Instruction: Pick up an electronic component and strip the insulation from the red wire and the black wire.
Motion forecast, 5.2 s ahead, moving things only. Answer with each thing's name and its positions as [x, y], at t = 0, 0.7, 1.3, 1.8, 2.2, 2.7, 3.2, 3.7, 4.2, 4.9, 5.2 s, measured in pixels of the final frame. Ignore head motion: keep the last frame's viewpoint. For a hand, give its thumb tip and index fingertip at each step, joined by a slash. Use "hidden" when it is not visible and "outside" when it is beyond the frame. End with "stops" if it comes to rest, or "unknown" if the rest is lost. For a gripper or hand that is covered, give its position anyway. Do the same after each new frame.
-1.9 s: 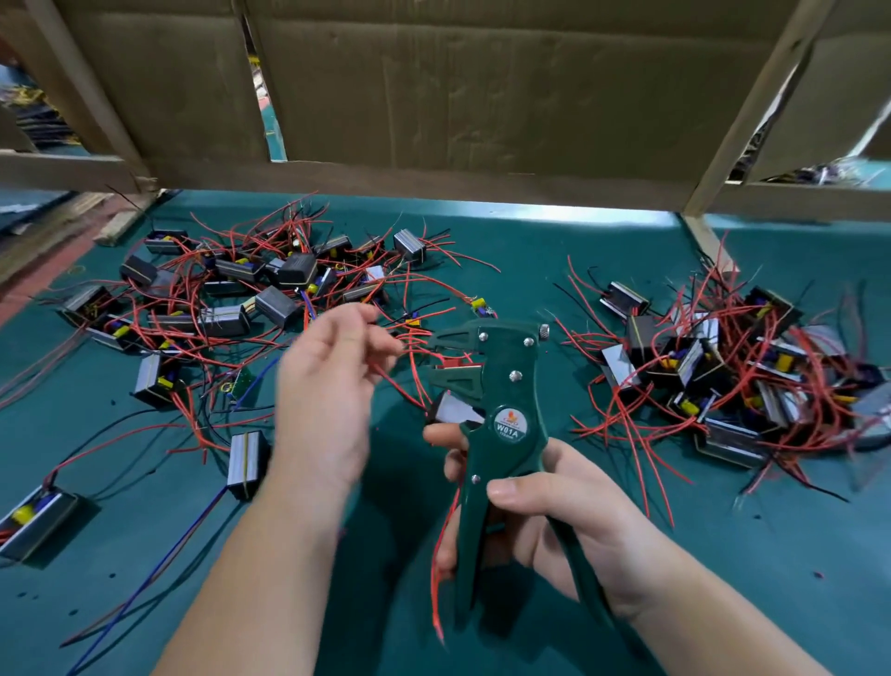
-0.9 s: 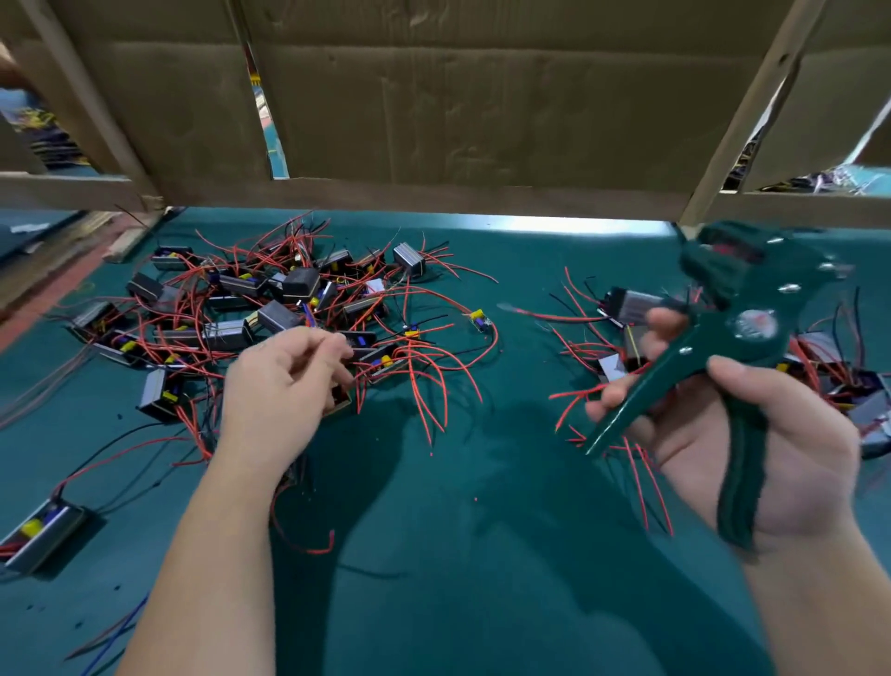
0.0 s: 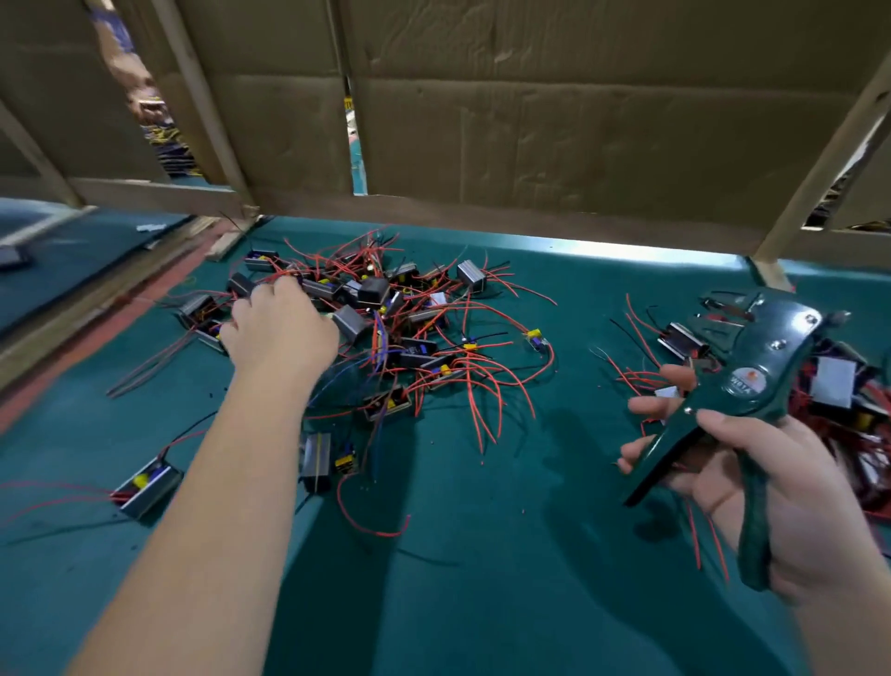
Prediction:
green wire stripper: [742, 390] [726, 394] [701, 403] [684, 405] [634, 417] [674, 402] [655, 408] [628, 414] [647, 396] [640, 396] [663, 387]
small metal-cased wired component: hidden hidden [507, 306] [551, 405] [545, 440] [523, 456] [482, 434] [495, 444] [496, 452] hidden hidden
left hand: [306, 315]/[285, 290] [328, 296]/[323, 287] [534, 334]/[503, 279] [529, 386]/[545, 353] [555, 384]/[592, 420] [537, 392]/[543, 402] [486, 344]/[497, 360] [530, 376]/[543, 371] [503, 367]/[505, 378] [537, 383]/[519, 395] [556, 397]/[559, 403]
right hand: [701, 423]/[655, 380] [688, 429]/[645, 388] [669, 443]/[618, 399] [655, 450]/[585, 380] [614, 457]/[540, 399] [668, 434]/[575, 394] [651, 395]/[581, 377] [628, 421]/[569, 442] [662, 392]/[590, 370] [605, 439]/[538, 398] [629, 423]/[561, 384]

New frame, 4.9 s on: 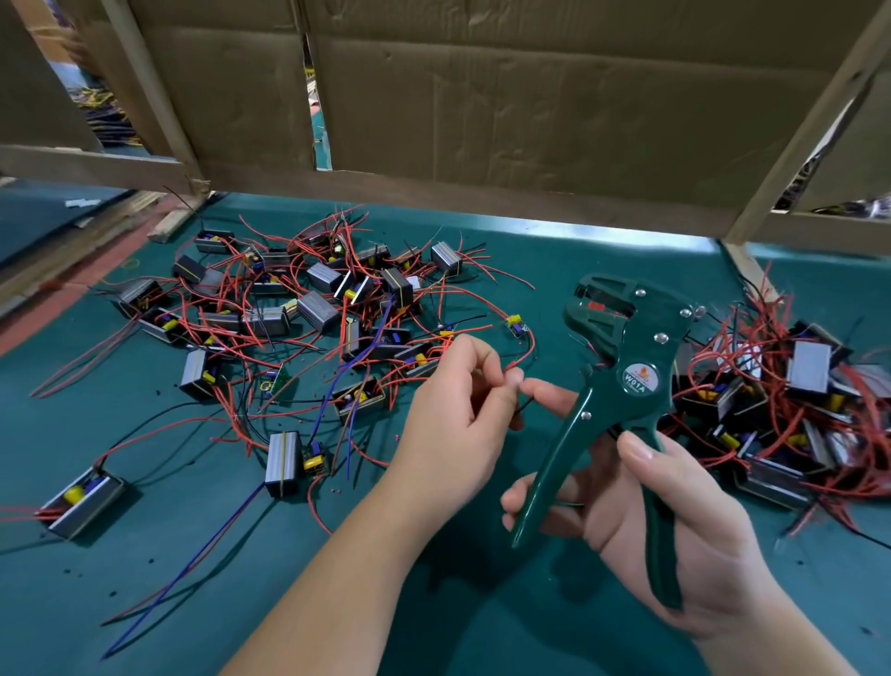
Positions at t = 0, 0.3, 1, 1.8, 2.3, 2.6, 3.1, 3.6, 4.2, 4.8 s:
green wire stripper: [633, 386] [657, 376] [570, 414] [578, 430] [581, 429] [602, 404] [591, 411] [580, 424] [580, 431] [659, 388]
small metal-cased wired component: hidden hidden hidden hidden hidden hidden [439, 424] hidden hidden [469, 431]
left hand: [520, 373]/[502, 386] [541, 388]/[544, 394] [478, 341]/[486, 348] [480, 350]/[494, 353] [479, 345]/[493, 322] [456, 339]/[457, 352] [476, 342]/[483, 354] [489, 357]/[495, 368] [483, 364]/[490, 369] [480, 348]/[495, 350]
right hand: [599, 435]/[523, 389] [625, 417]/[546, 374] [553, 486]/[487, 455] [554, 493]/[513, 483] [541, 472]/[529, 495] [564, 448]/[555, 475] [597, 479]/[535, 475] [585, 485]/[508, 477] [568, 490]/[523, 497] [642, 425]/[579, 397]

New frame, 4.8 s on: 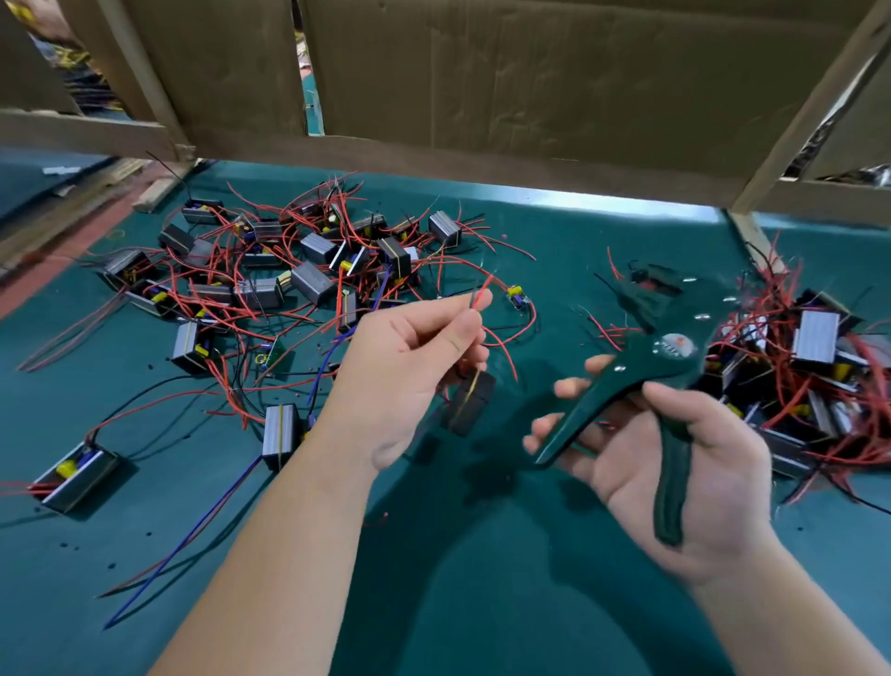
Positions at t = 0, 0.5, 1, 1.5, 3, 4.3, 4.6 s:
green wire stripper: [667, 354] [566, 390] [647, 381] [872, 303] [700, 334] [677, 333] [606, 344]
small metal-cased wired component: [469, 401] [492, 457] [561, 447] hidden hidden [777, 411] [777, 411]
small metal-cased wired component: [394, 256] [394, 256] [394, 256] [394, 256] [394, 256] [505, 374] [465, 398]
left hand: [481, 317]/[496, 318] [460, 302]/[486, 323] [294, 255]/[313, 261] [345, 305]/[325, 255] [283, 300]/[304, 285] [402, 288]/[433, 295] [399, 279]/[426, 287]
right hand: [649, 391]/[583, 366] [560, 473]/[467, 430] [656, 484]/[557, 429] [763, 351]/[787, 322] [658, 397]/[630, 357] [689, 402]/[564, 324] [606, 425]/[512, 366]

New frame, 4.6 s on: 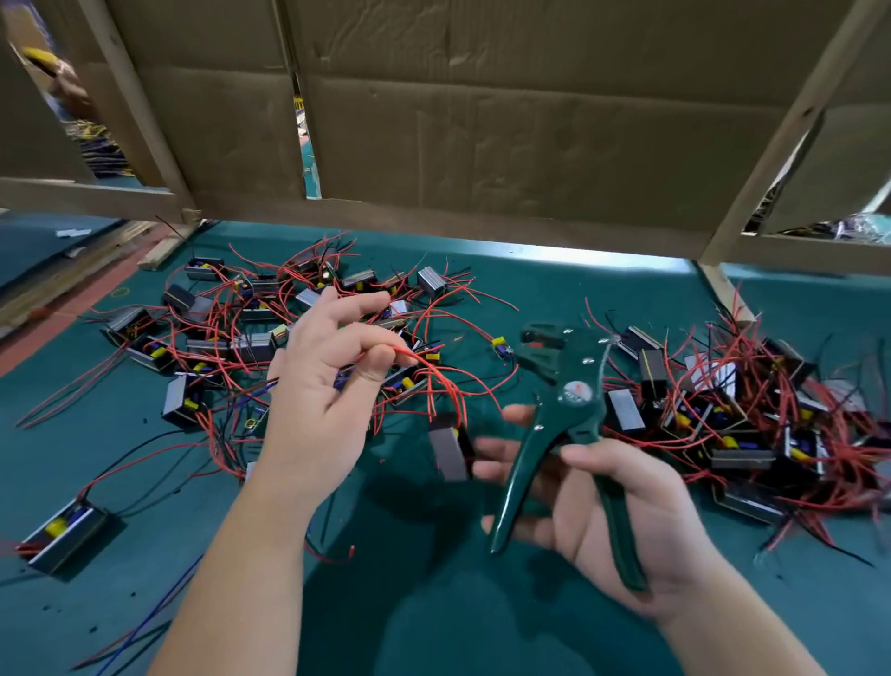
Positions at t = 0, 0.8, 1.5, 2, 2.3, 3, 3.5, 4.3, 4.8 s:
green wire stripper: [572, 400] [579, 410] [646, 398] [642, 403] [686, 398] [610, 403] [611, 405] [563, 452] [559, 454]
small metal-cased wired component: [450, 449] [461, 451] [480, 439] [467, 456] [460, 467] [451, 458] [444, 451] hidden hidden
left hand: [383, 340]/[407, 347] [292, 356]/[256, 288] [514, 422]/[521, 400] [518, 419]/[507, 445] [484, 395]/[485, 417] [502, 397]/[495, 416] [465, 362]/[461, 380] [470, 381]/[474, 389] [468, 380]/[475, 389]
right hand: [571, 480]/[490, 419] [528, 477]/[511, 434] [568, 467]/[555, 408] [573, 473]/[547, 416] [586, 452]/[580, 390] [552, 476]/[516, 401] [526, 483]/[522, 409] [541, 521]/[495, 511] [544, 525]/[497, 512]

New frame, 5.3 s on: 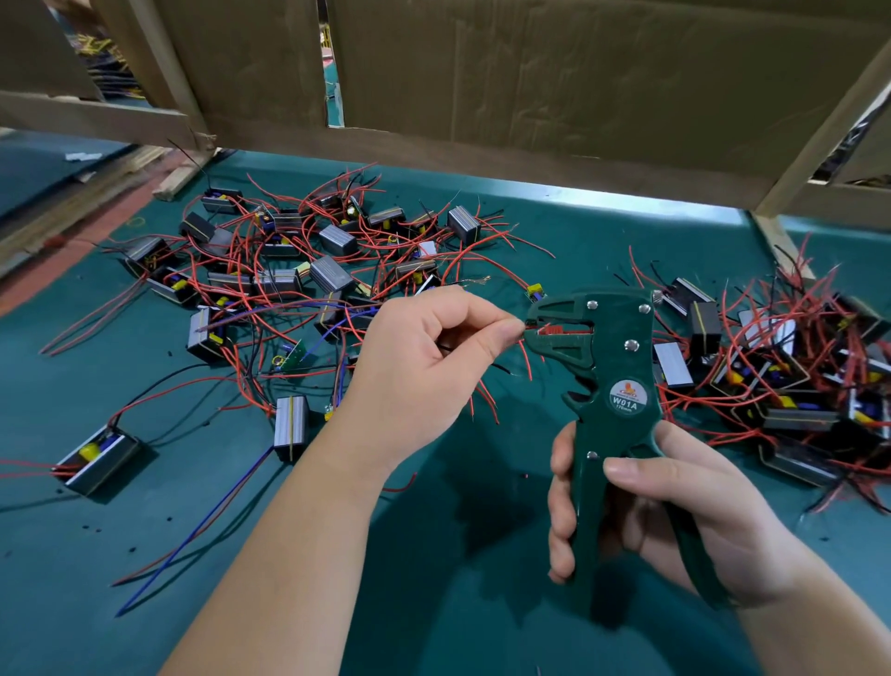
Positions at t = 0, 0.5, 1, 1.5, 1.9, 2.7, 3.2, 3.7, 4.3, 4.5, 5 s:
green wire stripper: [621, 404] [612, 408] [638, 373] [649, 371] [610, 388] [613, 400] [611, 402] [666, 361] [606, 391] [635, 386] [850, 331]
small metal-cased wired component: hidden hidden hidden hidden hidden [465, 394] [461, 396] [475, 388] [524, 417] [555, 418] hidden
left hand: [518, 320]/[522, 334] [516, 328]/[520, 343] [507, 331]/[528, 353] [460, 290]/[468, 320] [483, 305]/[493, 323] [514, 321]/[525, 321] [506, 314]/[516, 324] [479, 315]/[506, 318] [430, 271]/[449, 288] [354, 254]/[374, 271] [325, 299]/[298, 260]
right hand: [597, 470]/[548, 464] [584, 473]/[551, 471] [633, 401]/[594, 448] [650, 432]/[596, 442] [608, 455]/[537, 436] [589, 452]/[540, 458] [584, 425]/[546, 466] [658, 415]/[560, 379] [566, 483]/[501, 408] [608, 490]/[532, 411] [749, 377]/[753, 312]

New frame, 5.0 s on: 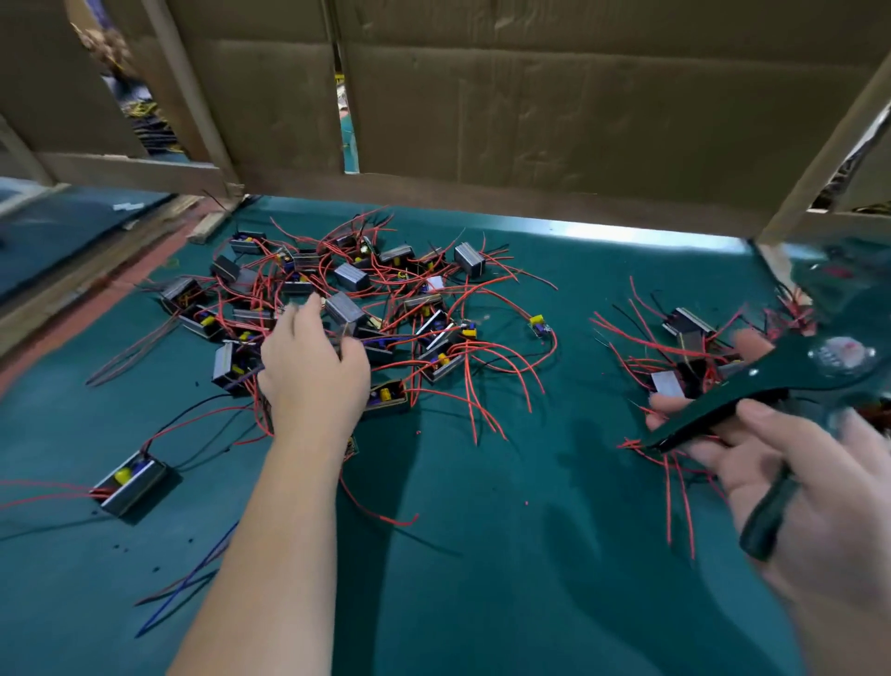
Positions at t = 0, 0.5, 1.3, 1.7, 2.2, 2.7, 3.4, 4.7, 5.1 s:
green wire stripper: [831, 362] [751, 372] [670, 388] [711, 379] [701, 379] [697, 380] [624, 411] [618, 414] [660, 396]
small metal-cased wired component: [344, 311] [343, 311] [374, 214] [485, 302] [517, 430] [498, 429] [468, 426] hidden [465, 431]
left hand: [338, 333]/[314, 297] [346, 333]/[339, 309] [392, 280]/[401, 222] [477, 324]/[459, 291] [553, 393]/[521, 409] [534, 391]/[551, 395] [504, 355]/[515, 339] [482, 342]/[499, 406] [498, 351]/[500, 356]
right hand: [739, 407]/[738, 344] [699, 427]/[674, 368] [637, 448]/[620, 387] [689, 441]/[617, 380] [721, 435]/[574, 375] [702, 444]/[591, 389] [647, 482]/[549, 448] [582, 446]/[568, 476] [659, 447]/[601, 436]

